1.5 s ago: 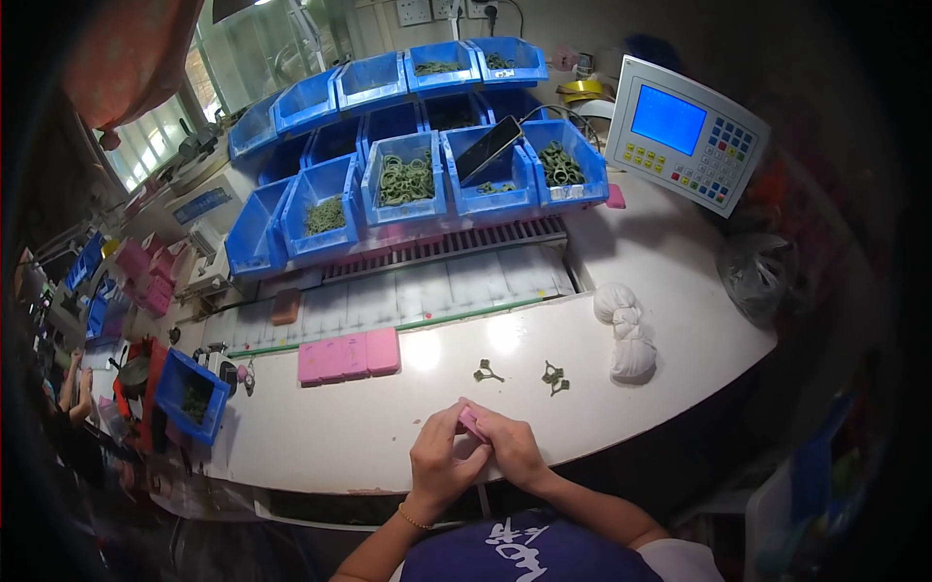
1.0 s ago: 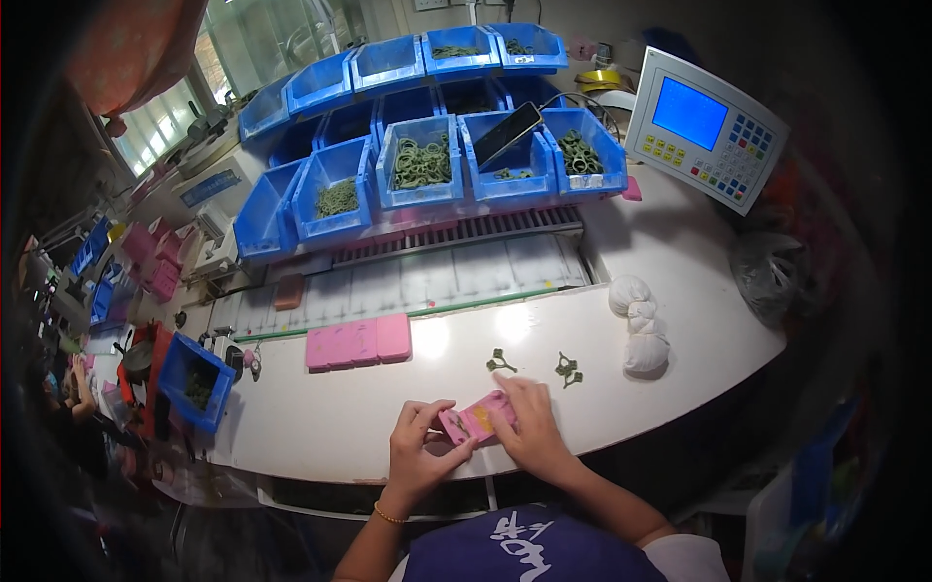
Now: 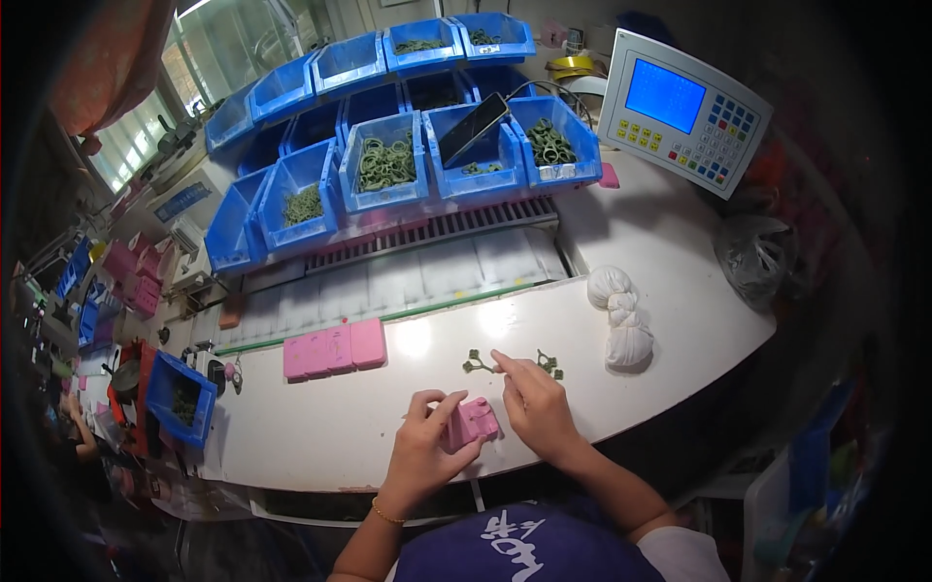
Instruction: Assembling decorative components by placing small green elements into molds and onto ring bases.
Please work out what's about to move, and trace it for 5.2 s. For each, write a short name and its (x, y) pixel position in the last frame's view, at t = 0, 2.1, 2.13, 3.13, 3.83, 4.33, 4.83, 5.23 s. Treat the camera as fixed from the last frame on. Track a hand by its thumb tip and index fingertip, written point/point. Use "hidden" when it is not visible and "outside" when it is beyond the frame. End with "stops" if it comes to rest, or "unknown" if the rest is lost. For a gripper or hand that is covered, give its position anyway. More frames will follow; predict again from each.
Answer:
pink rubber mold with yellow cavity: (472, 423) (395, 433) (393, 429) (411, 442) (444, 452) (442, 467) (344, 319) (289, 293)
white cloth powder pouch: (622, 317) (622, 317) (622, 317) (481, 377) (623, 333) stops
left hand: (478, 439)/(466, 395) (353, 390)/(412, 375) (355, 381)/(415, 370) (405, 349)/(456, 360) (508, 430)/(517, 413) (505, 453)/(510, 437) (401, 314)/(372, 314) (394, 324)/(351, 298)
right hand: (504, 390)/(492, 375) (471, 435)/(481, 396) (484, 426)/(489, 392) (504, 412)/(473, 387) (527, 388)/(518, 376) (493, 429)/(489, 415) (508, 416)/(505, 389) (509, 420)/(501, 410)

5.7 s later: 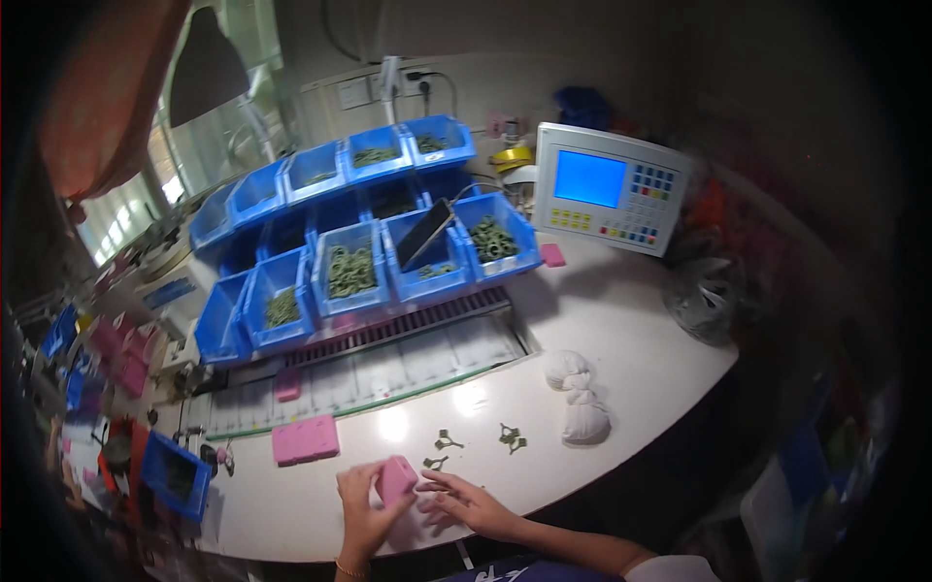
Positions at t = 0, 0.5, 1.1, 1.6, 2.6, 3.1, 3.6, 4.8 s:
pink rubber mold with yellow cavity: (396, 480) (438, 502) (432, 502) (443, 489) (419, 503) (411, 506) (417, 499) (408, 479)
white cloth powder pouch: (578, 396) (578, 396) (578, 396) (578, 396) (578, 396) (578, 396) (578, 396) (527, 401)
green wax ring piece: hidden hidden (421, 504) (434, 490) (461, 460) stops
left hand: (411, 498)/(384, 468) (451, 514)/(426, 480) (430, 519)/(418, 490) (460, 510)/(450, 480) (438, 515)/(426, 484) (439, 518)/(426, 492) (447, 515)/(432, 488) (374, 456)/(418, 451)
right hand: (435, 495)/(420, 482) (446, 495)/(427, 486) (469, 498)/(458, 467) (463, 502)/(463, 491) (450, 516)/(446, 495) (447, 500)/(442, 494) (454, 495)/(453, 492) (534, 437)/(524, 408)

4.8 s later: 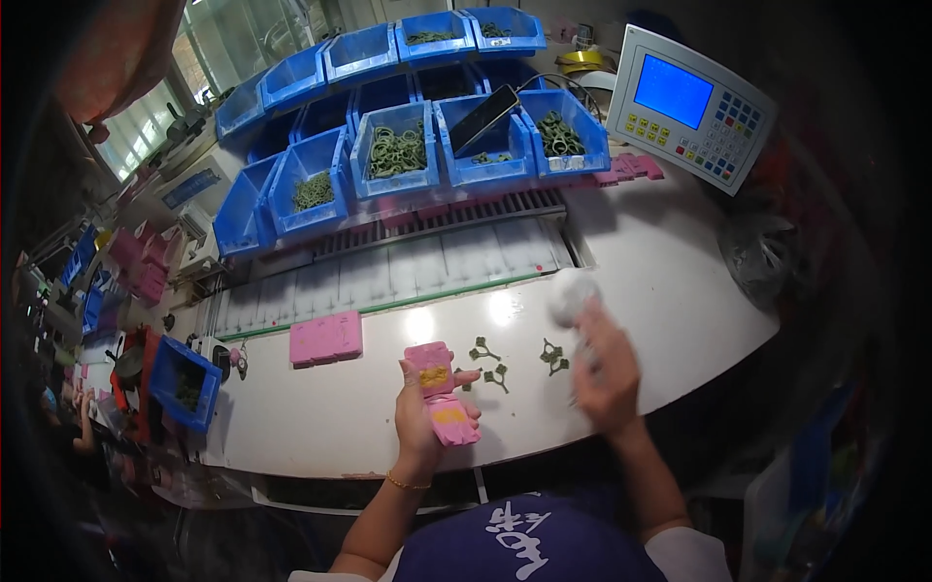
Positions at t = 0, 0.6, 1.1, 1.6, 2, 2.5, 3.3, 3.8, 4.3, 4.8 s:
pink rubber mold with yellow cavity: (440, 394) (439, 371) (474, 425) (488, 434) (381, 256) (231, 305) stops
white cloth powder pouch: (580, 317) (519, 386) (639, 298) stops
green wax ring piece: (495, 375) (495, 375) (495, 375) (495, 375) (495, 375) (492, 371) (495, 402) (496, 424) (530, 343) (527, 334)
left hand: (400, 361)/(448, 359) (399, 351)/(438, 352) (501, 430)/(512, 428) (491, 444)/(503, 431) (404, 258)/(370, 260) (486, 392)/(489, 385) (483, 418)/(496, 420) (493, 428)/(496, 429) (467, 472)/(465, 467) (462, 427)/(469, 425)
right hand: (579, 360)/(575, 325) (559, 408)/(531, 380) (506, 423)/(501, 400) (499, 436)/(495, 412) (512, 394)/(520, 383) (507, 398)/(515, 392) (505, 397)/(502, 374) (504, 420)/(502, 389) (523, 359)/(526, 333) (496, 373)/(502, 365)

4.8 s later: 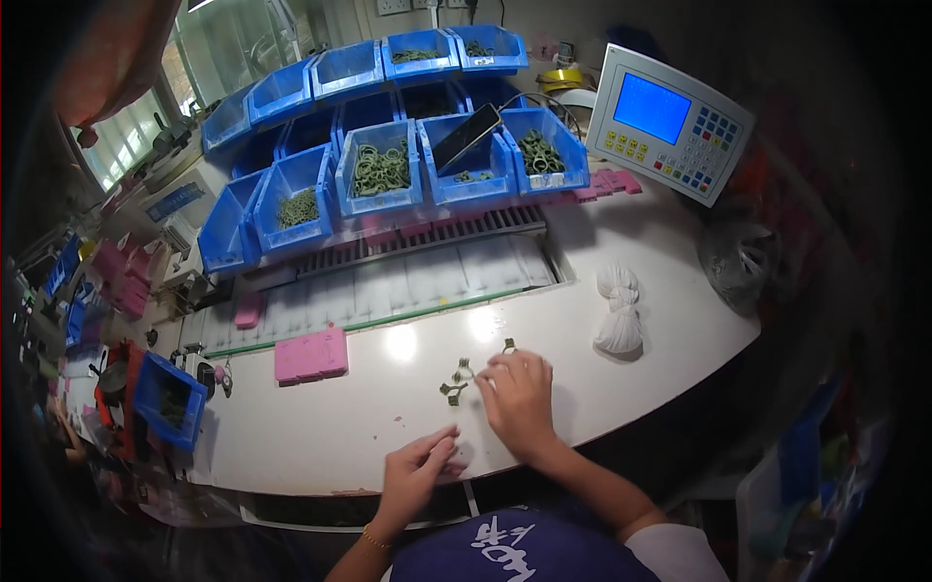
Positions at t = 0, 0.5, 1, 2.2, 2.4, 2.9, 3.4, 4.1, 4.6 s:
green wax ring piece: (465, 371) (478, 400) (493, 431) (514, 347) (518, 338) stops
green wax ring piece: (453, 391) (453, 391) (453, 391) (453, 391) (453, 391) (452, 418) (481, 425) (479, 426) (466, 434)
left hand: (450, 441)/(457, 439) (485, 439)/(493, 442) (482, 443)/(490, 440) (442, 494)/(441, 489) (419, 502)/(413, 496) (458, 426)/(474, 422) (463, 437)/(481, 441) (472, 440)/(479, 440) (458, 445)/(462, 446)
right hand: (482, 387)/(487, 379) (488, 430)/(479, 406) (495, 420)/(493, 390) (509, 367)/(511, 333) (472, 388)/(471, 377) (481, 434)/(481, 421) (485, 416)/(477, 392) (485, 422)/(482, 388) (477, 429)/(471, 398)

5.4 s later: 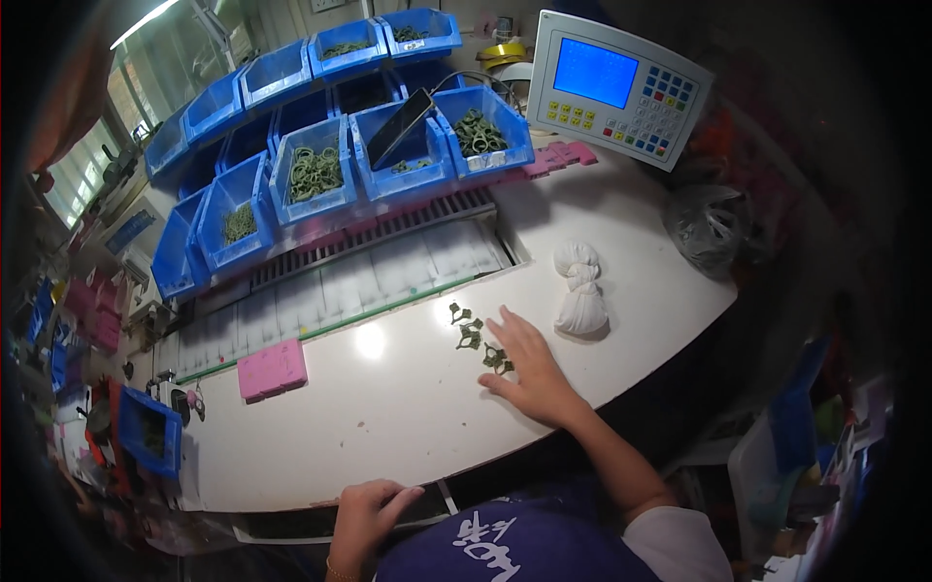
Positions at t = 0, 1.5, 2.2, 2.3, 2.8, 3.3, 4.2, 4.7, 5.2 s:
small pink rubber mold: (293, 364) (293, 364) (293, 364) (293, 364) (293, 364) (364, 386) (419, 412) stops
cluster of green wax ring pieces: (497, 358) (479, 485) (160, 245) (147, 172) hidden hidden hidden hidden hidden
left hand: (413, 497)/(404, 495) (482, 460)/(507, 458) (145, 254)/(165, 232) (122, 174)/(150, 157) (190, 219)/(194, 224) (391, 394)/(346, 359) (435, 425)/(413, 396) stops
right hand: (487, 375)/(494, 325) (498, 491)/(487, 484) (439, 415)/(434, 407) (436, 417)/(431, 410) (433, 412)/(425, 405) (431, 408)/(423, 392) (431, 429)/(416, 390) (421, 411)/(405, 397) (419, 384)/(411, 392)

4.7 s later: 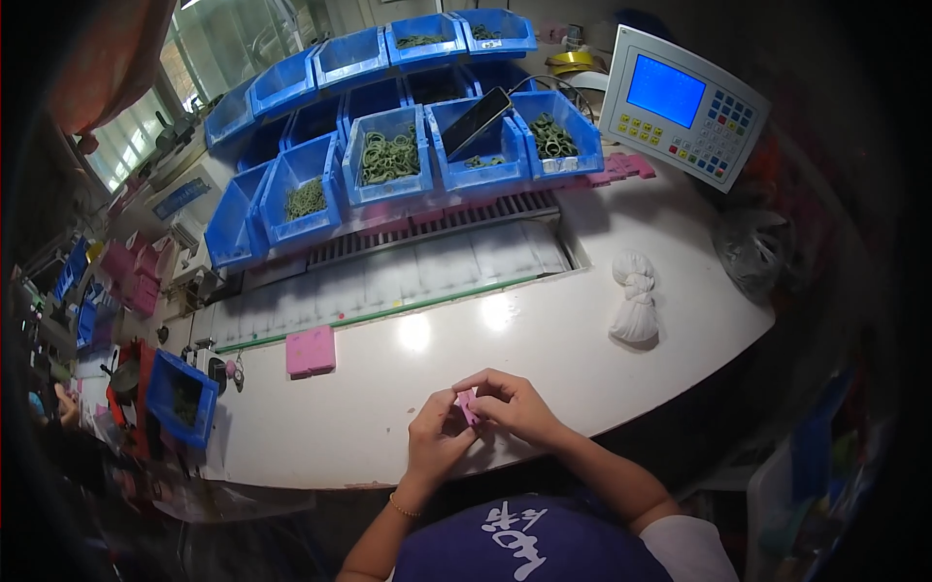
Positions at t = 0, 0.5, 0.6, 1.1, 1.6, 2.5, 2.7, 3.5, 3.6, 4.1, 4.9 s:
small pink rubber mold: (467, 404) (473, 406) (470, 407) (468, 407) (468, 407) (458, 409) (456, 409) (463, 409) (471, 407) (489, 392) (483, 401)
left hand: (479, 420)/(463, 393) (481, 421)/(466, 388) (483, 421)/(468, 387) (453, 496)/(449, 493) (449, 496)/(446, 491) (472, 420)/(456, 399) (472, 419)/(457, 395) (445, 424)/(435, 395) (458, 421)/(447, 390) (498, 408)/(488, 382) (478, 415)/(472, 385)
right hand: (471, 403)/(457, 388) (472, 376)/(463, 383) (481, 377)/(465, 378) (483, 433)/(479, 415) (510, 411)/(506, 405) (452, 387)/(443, 367) (453, 382)/(440, 367) (497, 398)/(490, 376) (496, 400)/(491, 382) (503, 405)/(499, 392) (501, 405)/(503, 390)

